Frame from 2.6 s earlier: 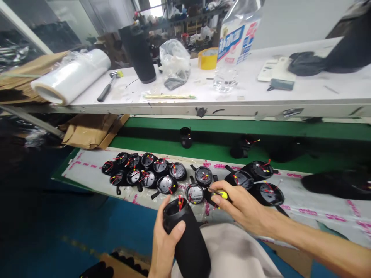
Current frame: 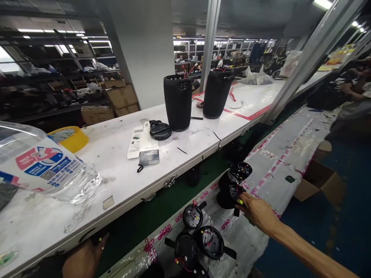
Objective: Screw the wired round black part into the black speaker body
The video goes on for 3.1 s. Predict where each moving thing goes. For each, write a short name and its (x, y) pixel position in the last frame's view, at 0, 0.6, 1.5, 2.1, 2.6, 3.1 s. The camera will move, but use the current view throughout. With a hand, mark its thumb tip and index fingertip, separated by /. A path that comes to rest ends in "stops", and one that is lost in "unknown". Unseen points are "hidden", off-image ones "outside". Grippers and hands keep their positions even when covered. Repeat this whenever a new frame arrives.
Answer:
yellow and black hand tool: (239, 202) (255, 201) (266, 202) (268, 211) (236, 220) (255, 241)
black speaker body with wires: (230, 195) (245, 197) (249, 192) (253, 195) stops
black speaker body with wires: hidden (215, 188) (233, 195) stops
black speaker body with wires: (193, 176) hidden hidden (215, 184) stops
left hand: (110, 232)/(105, 234) (211, 197)/(213, 191) unknown
right hand: (240, 203)/(240, 205) (255, 204)/(253, 205) (263, 201)/(257, 199) (267, 212)/(260, 208) (242, 225)/(234, 218) (221, 259)/(205, 241)

